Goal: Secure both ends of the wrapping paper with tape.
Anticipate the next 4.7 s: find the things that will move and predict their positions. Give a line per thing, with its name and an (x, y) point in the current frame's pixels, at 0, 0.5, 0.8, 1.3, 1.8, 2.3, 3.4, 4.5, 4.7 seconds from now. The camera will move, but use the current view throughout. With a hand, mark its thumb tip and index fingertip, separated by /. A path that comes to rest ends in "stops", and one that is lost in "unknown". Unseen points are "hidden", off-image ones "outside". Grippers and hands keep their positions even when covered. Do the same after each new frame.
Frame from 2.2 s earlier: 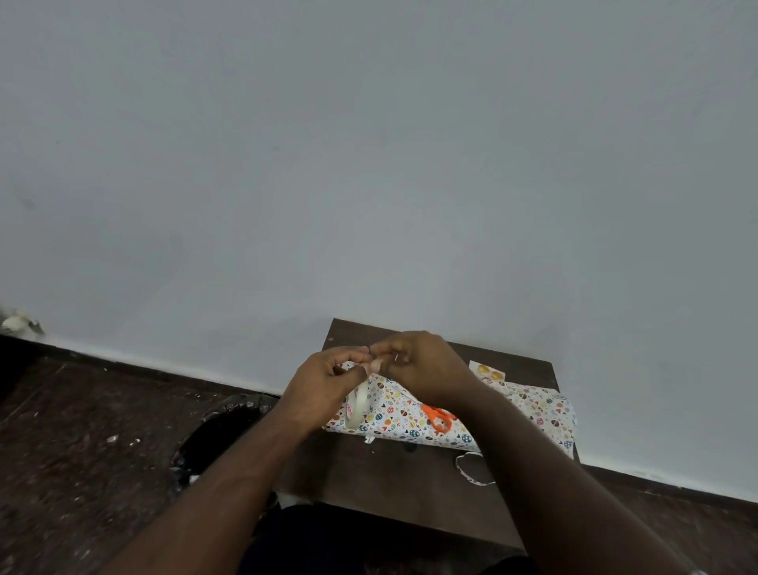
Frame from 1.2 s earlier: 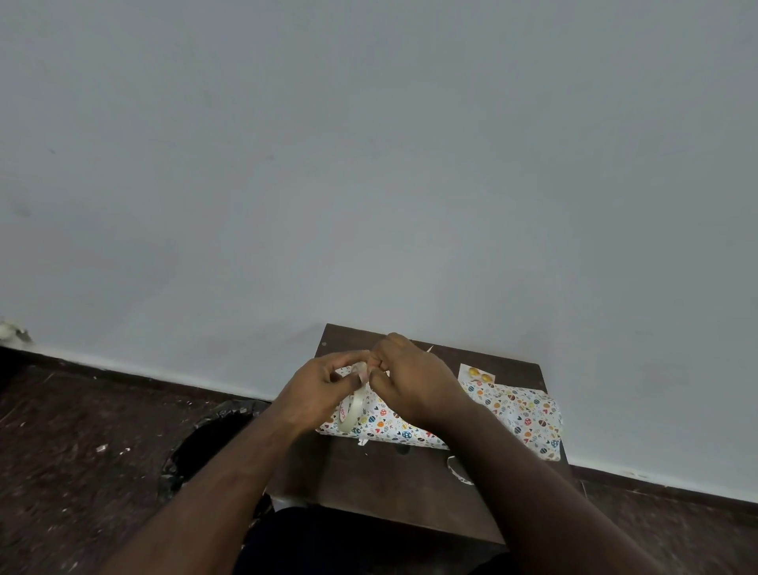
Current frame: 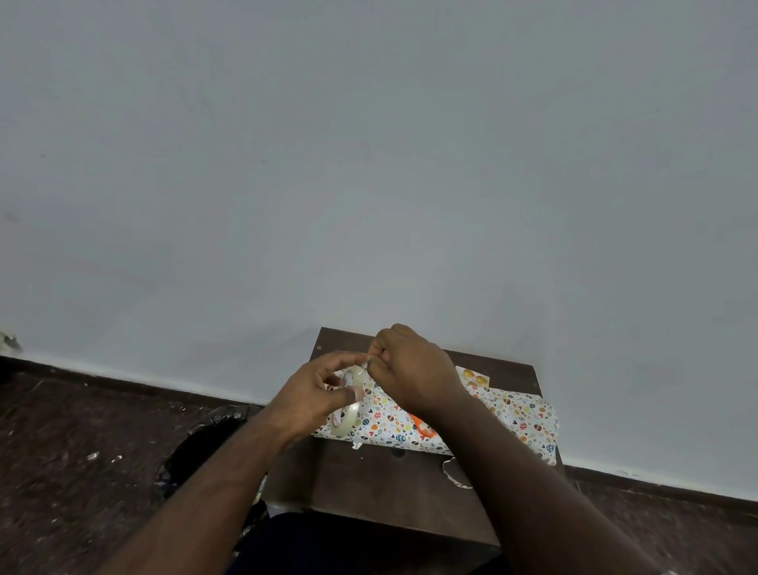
orange-handled scissors: (422, 424) (422, 424) (422, 424) (422, 424) (422, 424) (420, 420) (397, 392) (380, 375) (381, 375)
left hand: (362, 392)/(371, 359) (354, 388)/(360, 358) (351, 358)/(356, 351) (360, 367)/(366, 358) (341, 384)/(355, 341) (345, 383)/(358, 338) (341, 378)/(355, 332) stops
right hand: (370, 352)/(371, 353) (348, 422)/(353, 348) (342, 411)/(343, 347) (345, 402)/(349, 347) (340, 403)/(339, 345) (424, 419)/(414, 397) (410, 409)/(394, 385) (392, 386)/(377, 363) (393, 384)/(379, 364)

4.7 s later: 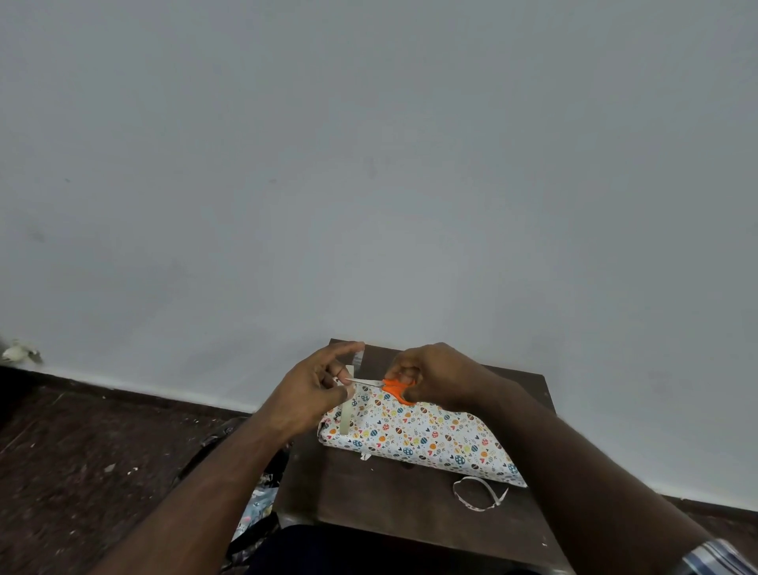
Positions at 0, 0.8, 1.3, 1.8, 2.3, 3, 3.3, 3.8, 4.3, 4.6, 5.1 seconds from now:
roll of clear tape: (347, 403) (351, 404) (352, 400) (350, 400) (352, 396) (375, 392) (437, 353) (443, 380) (452, 378) stops
orange-handled scissors: (388, 385) (457, 423) stops
small piece of clear tape: (358, 359) (352, 351) (347, 350) (340, 354) (334, 360) (326, 367) (327, 368) (337, 368) (342, 366) (344, 365) (366, 370)
left hand: (350, 389)/(362, 343) (357, 389)/(355, 339) (355, 393)/(349, 339) (351, 388)/(344, 343) (350, 381)/(325, 334) (352, 402)/(316, 352) (350, 406)/(317, 357) (351, 412)/(332, 354) (347, 415)/(338, 353) (349, 412)/(339, 352) (349, 410)/(333, 365)
right hand: (401, 395)/(387, 375) (419, 388)/(411, 385) (368, 376)/(360, 355) (362, 393)/(366, 378) (351, 411)/(354, 407) (393, 400)/(387, 397) (448, 375)/(445, 365) (430, 359)/(428, 350) (350, 373)/(357, 363) (353, 372)/(359, 361) (381, 378)/(385, 365)

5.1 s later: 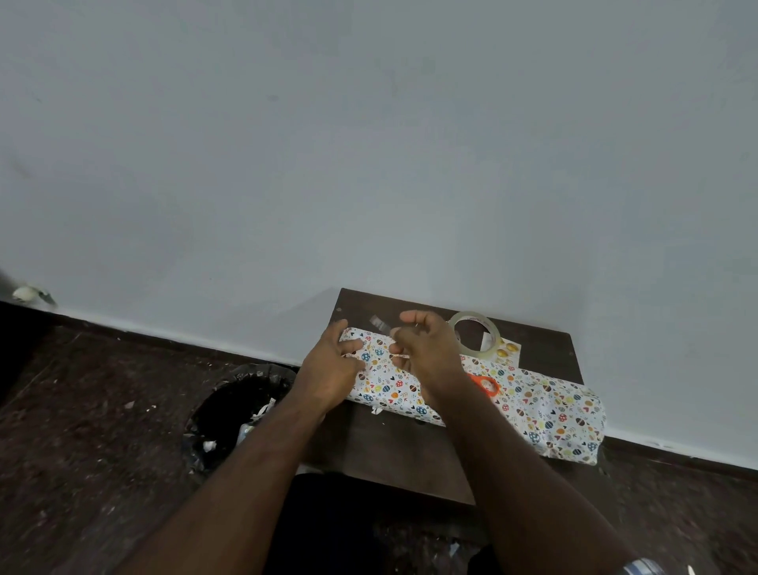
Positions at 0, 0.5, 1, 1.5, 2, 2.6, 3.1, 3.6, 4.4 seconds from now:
small piece of clear tape: (380, 324) (384, 334) (387, 334) (388, 333) (386, 334) (387, 339) (385, 346) (375, 352) (376, 355)
left hand: (361, 364)/(345, 317) (352, 349)/(365, 331) (359, 343)/(372, 348) (359, 361)/(367, 345) (364, 363)/(372, 337) (363, 365)/(371, 337) (364, 365)/(367, 331) (366, 365)/(361, 318) (364, 366)/(370, 364)
right hand: (397, 332)/(402, 319) (400, 344)/(407, 333) (401, 343)/(410, 332) (401, 343)/(409, 332) (402, 344)/(410, 333) (400, 345)/(408, 332) (397, 348)/(403, 334) (387, 356)/(392, 341) (383, 355)/(393, 356)

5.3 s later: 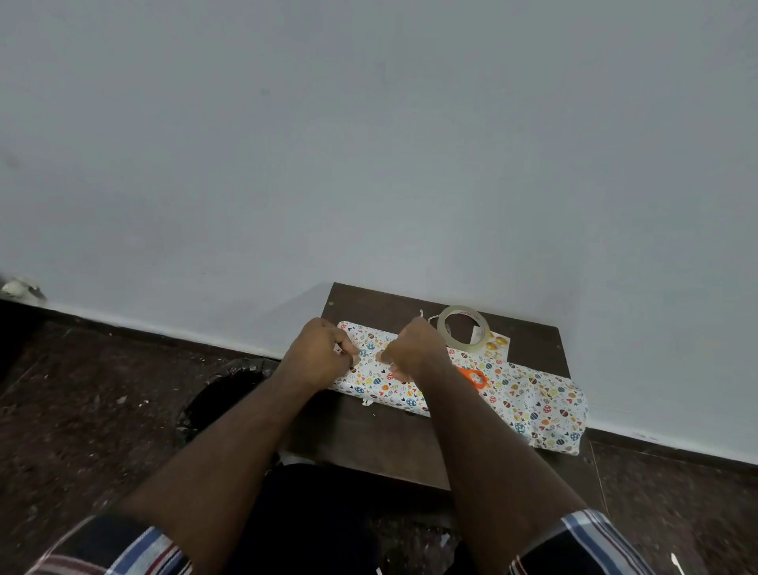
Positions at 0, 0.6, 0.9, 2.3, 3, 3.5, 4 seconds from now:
roll of clear tape: (463, 328) (463, 328) (463, 328) (458, 304) (411, 315) (405, 334) (386, 381)
left hand: (355, 359)/(355, 361) (354, 354)/(331, 346) (348, 346)/(335, 339) (413, 315)/(416, 297) (422, 337)/(411, 286) (426, 354)/(431, 310) (420, 349)/(422, 339)
right hand: (376, 354)/(392, 353) (376, 356)/(394, 351) (397, 350)/(397, 346) (464, 310)/(469, 294) (431, 327)/(432, 319) (433, 313)/(430, 307) (438, 312)/(428, 310)

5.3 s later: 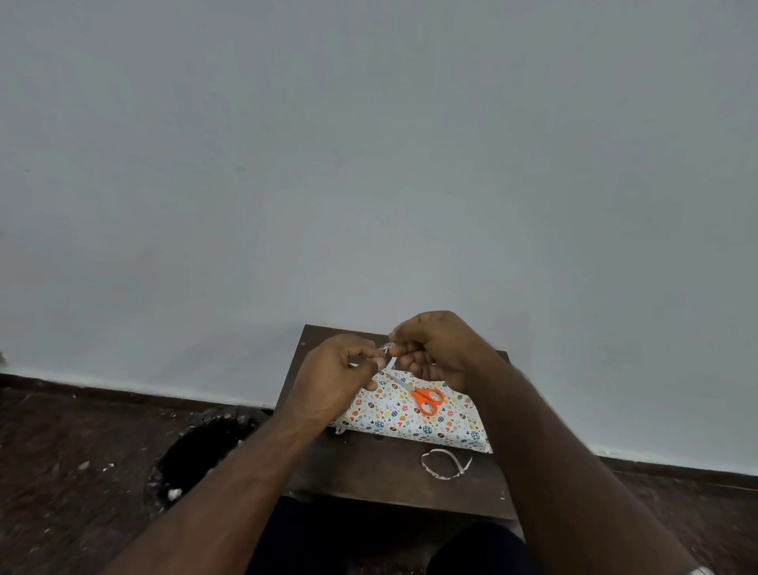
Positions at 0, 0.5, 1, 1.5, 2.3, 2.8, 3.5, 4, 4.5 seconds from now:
roll of clear tape: hidden (343, 413) (362, 386) (369, 365) (369, 366) (386, 385) (377, 380) (387, 370) (377, 380)
left hand: (380, 357)/(384, 358) (380, 357)/(384, 361) (375, 355)/(382, 350) (365, 337)/(374, 319) (368, 344)/(364, 321) (384, 341)/(393, 328) (388, 342)/(387, 328) (386, 338)/(393, 326) (387, 349)/(392, 317)
right hand: (395, 337)/(394, 342) (395, 346)/(394, 328) (393, 335)/(383, 317) (389, 317)/(383, 310) (389, 321)/(384, 310) (388, 333)/(387, 311) (429, 391)/(424, 376) (428, 399)/(423, 387) (431, 408)/(423, 379)

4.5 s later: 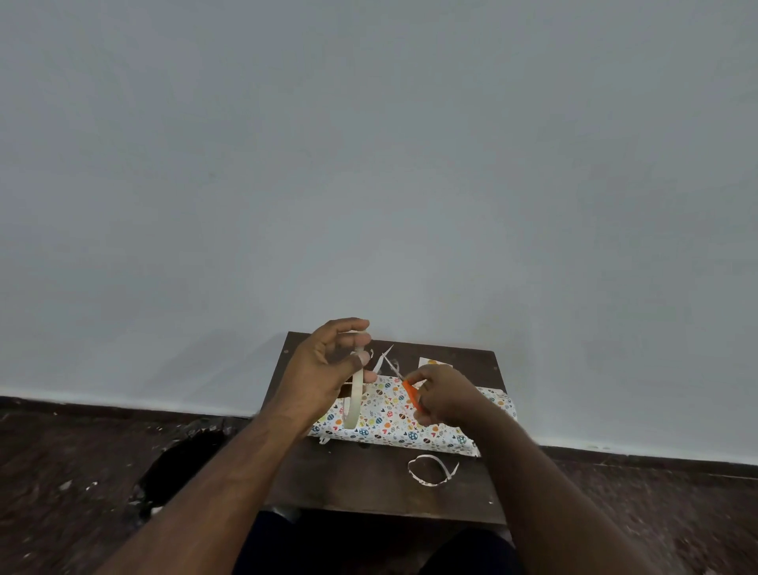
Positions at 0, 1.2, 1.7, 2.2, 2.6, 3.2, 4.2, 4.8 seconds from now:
roll of clear tape: (355, 389) (355, 396) (354, 396) (346, 394) (350, 390) (351, 373) (375, 368) (416, 396)
orange-handled scissors: (409, 389) (394, 359) (397, 356) (418, 398) (421, 417) stops
small piece of clear tape: hidden hidden (363, 337) (348, 332) hidden hidden (326, 351) (343, 374)
left hand: (366, 356)/(370, 323) (355, 358)/(365, 322) (357, 355)/(367, 321) (348, 352)/(351, 320) (354, 361)/(346, 317) (367, 356)/(333, 304) (352, 371)/(328, 343) (339, 409)/(345, 371)
right hand: (415, 413)/(407, 383) (411, 371)/(391, 354) (413, 365)/(389, 347) (433, 408)/(429, 398) (407, 375)/(401, 368) (369, 350)/(366, 328) (371, 398)/(370, 387) (430, 412)/(419, 389)

